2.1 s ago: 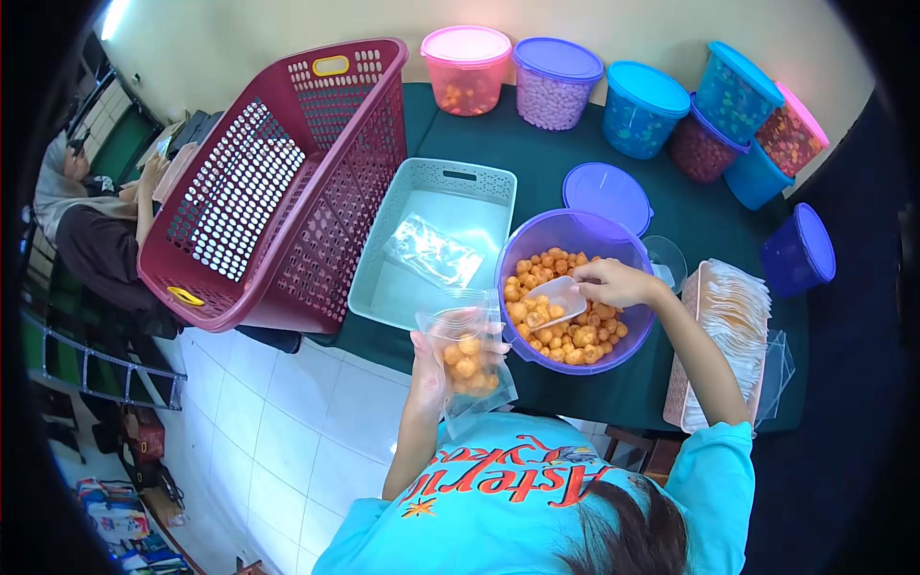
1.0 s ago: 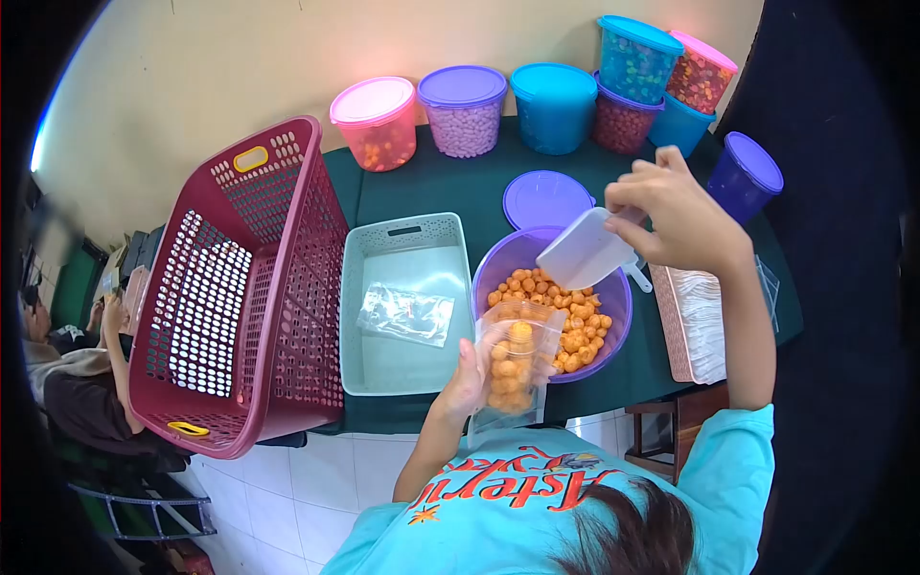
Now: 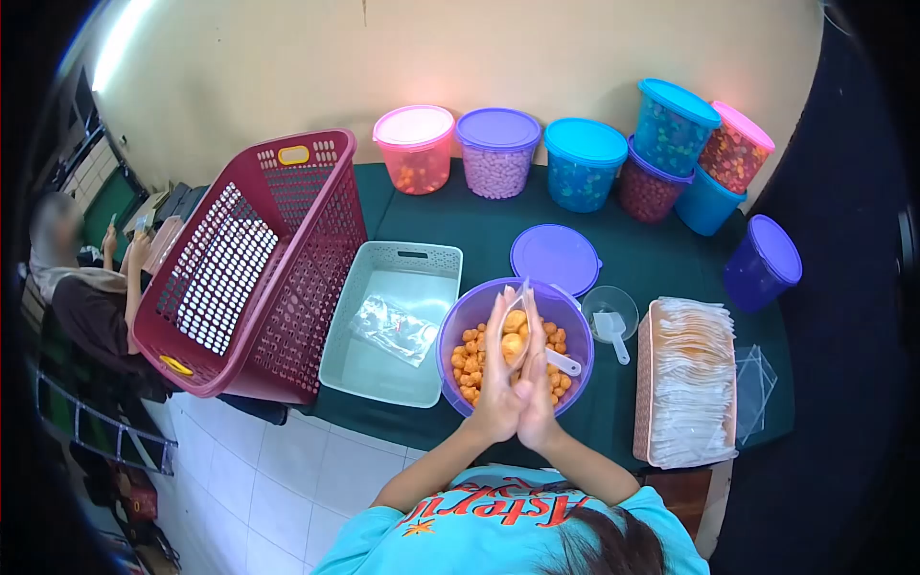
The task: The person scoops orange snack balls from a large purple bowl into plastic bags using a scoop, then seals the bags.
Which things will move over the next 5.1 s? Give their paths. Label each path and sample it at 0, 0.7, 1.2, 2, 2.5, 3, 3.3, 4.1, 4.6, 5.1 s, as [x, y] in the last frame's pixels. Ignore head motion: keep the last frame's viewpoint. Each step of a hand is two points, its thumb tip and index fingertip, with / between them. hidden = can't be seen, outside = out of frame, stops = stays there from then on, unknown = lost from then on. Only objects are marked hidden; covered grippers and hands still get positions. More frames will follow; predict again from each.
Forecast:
clear zip bag of orange snack balls: [515, 338] [481, 357] [484, 369] [519, 420] [532, 413] [527, 428] [512, 427] [468, 420] [255, 279] [292, 330]
left hand: [521, 381]/[497, 299] [412, 341]/[460, 308] [430, 364]/[457, 331] [476, 377]/[489, 372] [528, 383]/[530, 374] [537, 399]/[535, 392] [508, 401]/[506, 397] [406, 388]/[414, 389] [178, 342]/[177, 314] [248, 331]/[218, 295]
right hand: [552, 347]/[527, 294] [492, 361]/[486, 346] [468, 375]/[466, 337] [553, 380]/[546, 379] [581, 380]/[571, 377] [551, 398]/[549, 392] [522, 397]/[523, 375] [470, 401]/[470, 404] [470, 400]/[473, 386] [467, 408]/[472, 395]

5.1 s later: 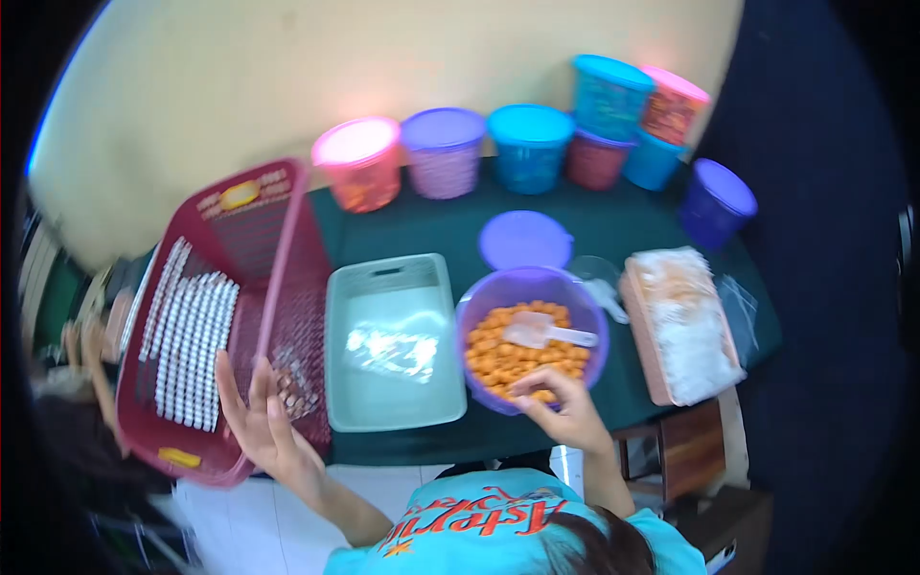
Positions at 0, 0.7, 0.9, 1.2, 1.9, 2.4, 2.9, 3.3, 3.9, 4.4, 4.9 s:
clear plastic zip bag: hidden hidden hidden [699, 263] [595, 346] [477, 376] [455, 396] [455, 382] [470, 389] [474, 386] [475, 381]
left hand: [270, 398]/[217, 366] [561, 350]/[562, 353] [580, 355]/[580, 359] unknown
right hand: [520, 403]/[519, 390] [697, 292]/[697, 288] [684, 289]/[684, 287] [709, 259]/[709, 259] [624, 324]/[615, 327] [533, 337]/[533, 322] [466, 351]/[449, 332] [470, 346]/[459, 330] [477, 354]/[466, 334] [477, 359]/[463, 338] [477, 366]/[463, 349]

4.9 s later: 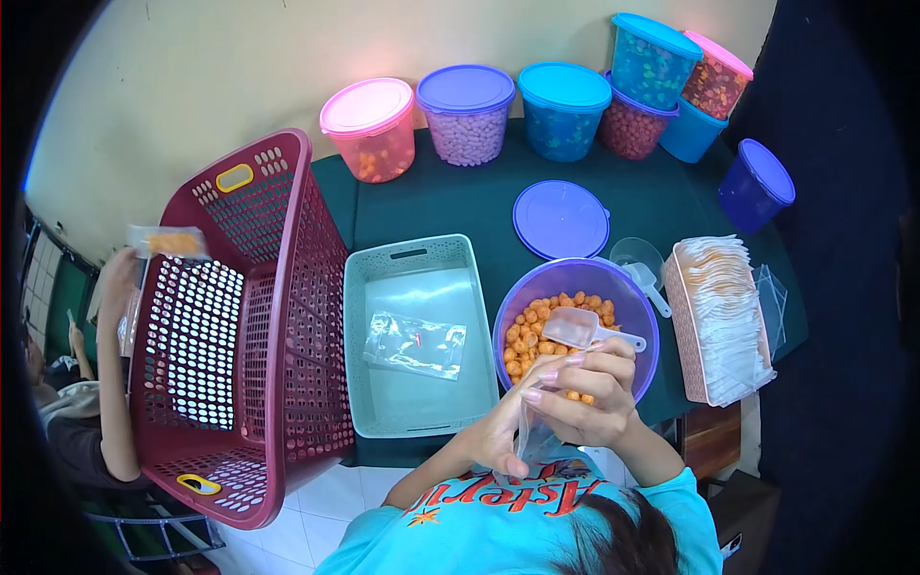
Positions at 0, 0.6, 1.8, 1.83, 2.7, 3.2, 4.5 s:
clear plastic zip bag: [536, 431] [523, 433] [518, 363] [517, 364] [537, 325] [517, 334] [530, 353]
left hand: [517, 481]/[574, 356] [515, 494]/[568, 362] [530, 416]/[536, 348] [530, 417]/[535, 348] [518, 393]/[522, 375] [525, 395]/[506, 394] [415, 326]/[387, 300]
right hand: [537, 409]/[525, 398] [527, 416]/[531, 406] [541, 405]/[531, 396] [541, 406]/[530, 397] [534, 389]/[533, 382] [531, 395]/[536, 394] [589, 368]/[587, 380]

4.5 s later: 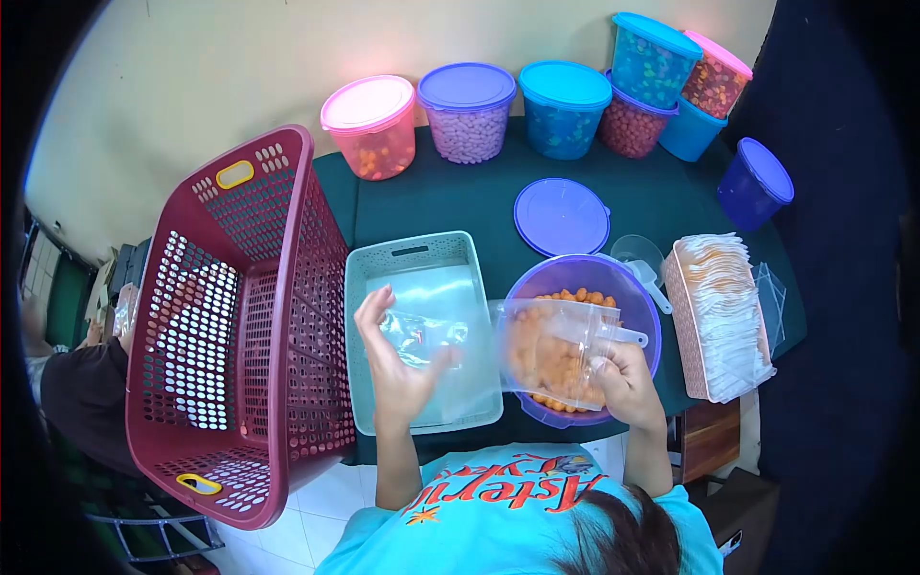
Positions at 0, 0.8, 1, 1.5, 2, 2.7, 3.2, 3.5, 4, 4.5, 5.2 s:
translucent plastic scoop: [579, 325] [579, 325] [579, 325] [584, 325] [578, 382] [530, 375] [503, 351] [501, 356] [480, 339] [444, 320] [511, 359]
clear plastic zip bag: [535, 348] [524, 383] [512, 380] [501, 380] [523, 381] [509, 374] [438, 296] [443, 299] [442, 297] [433, 302] [472, 330]
left hand: [419, 320]/[390, 295] [537, 413]/[538, 341] [527, 411]/[523, 347] [526, 406]/[501, 345] [527, 416]/[525, 352] [539, 405]/[531, 326] [474, 317]/[474, 285] [483, 322]/[482, 289] [492, 335]/[496, 299] [469, 329]/[478, 299] [432, 362]/[297, 344]
right hand: [594, 363]/[591, 375] [565, 385]/[560, 390] [579, 363]/[573, 364] [622, 341]/[625, 330] [652, 393]/[647, 378] [580, 404]/[576, 391] [534, 417]/[545, 389] [514, 443]/[545, 355] [530, 405]/[522, 355] [518, 397]/[535, 365] [556, 401]/[560, 373]

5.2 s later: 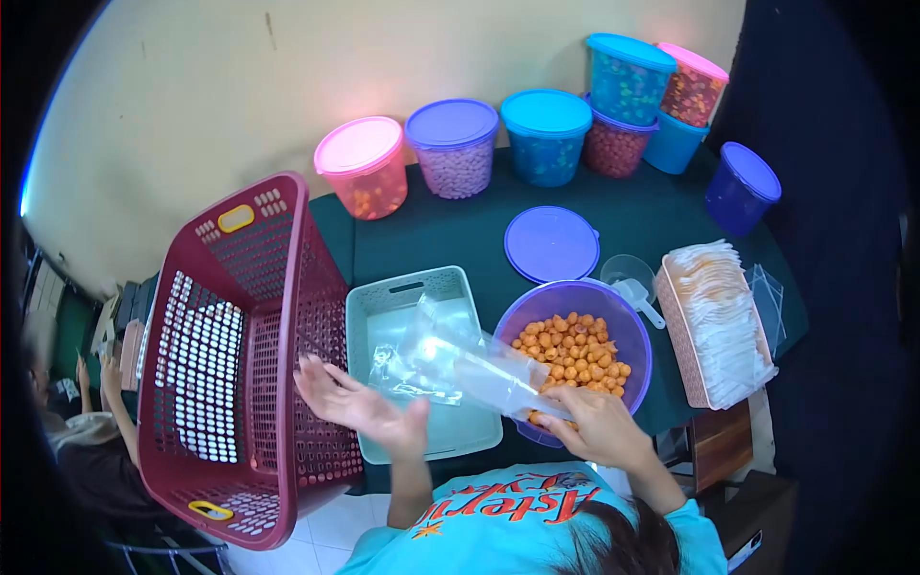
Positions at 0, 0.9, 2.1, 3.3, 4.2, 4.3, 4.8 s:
translucent plastic scoop: [499, 384] [626, 343] [557, 317] [582, 337] [644, 243] [613, 297] [574, 341]
clear plastic zip bag: [463, 359] [434, 401] [514, 433] [527, 420] [530, 376] [487, 411] [493, 426]
left hand: [422, 389]/[300, 376] [458, 447]/[441, 378] [531, 472]/[505, 396] [557, 446]/[504, 389] [565, 410]/[475, 324] [478, 471]/[439, 337] [416, 427]/[494, 362]
right hand: [546, 420]/[548, 394] [653, 374]/[668, 374] [587, 320]/[581, 314] [605, 305]/[607, 309] [671, 203]/[677, 202] [636, 272]/[636, 259] [597, 330]/[591, 324]

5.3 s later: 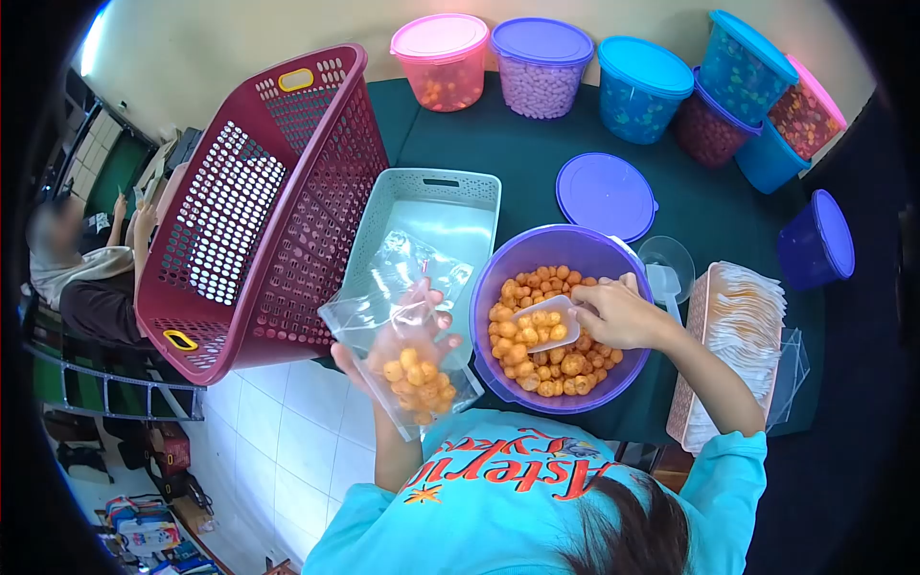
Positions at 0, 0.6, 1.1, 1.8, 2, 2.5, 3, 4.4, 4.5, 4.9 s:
translucent plastic scoop: [546, 325] [674, 219] [644, 250] [586, 310] stops
clear plastic zip bag: [402, 354] [579, 294] [577, 299] [561, 283] [571, 299] [563, 331] [575, 342] [564, 376] [566, 387] [416, 247]
left hand: [316, 349]/[420, 281] [602, 334]/[557, 239] [605, 337]/[566, 246] [593, 321]/[524, 235] [543, 303]/[519, 251] [533, 304]/[526, 307] [560, 322]/[555, 310] [564, 358]/[565, 352] [554, 370]/[556, 361] [323, 289]/[322, 285]
right hand: [577, 314]/[582, 317] [729, 199]/[731, 206] [687, 225]/[698, 236] [601, 316]/[601, 292] [624, 301]/[618, 293] [612, 310]/[609, 307] [603, 334]/[597, 314] [588, 364]/[601, 356] [603, 375]/[617, 367] [627, 359]/[646, 303]

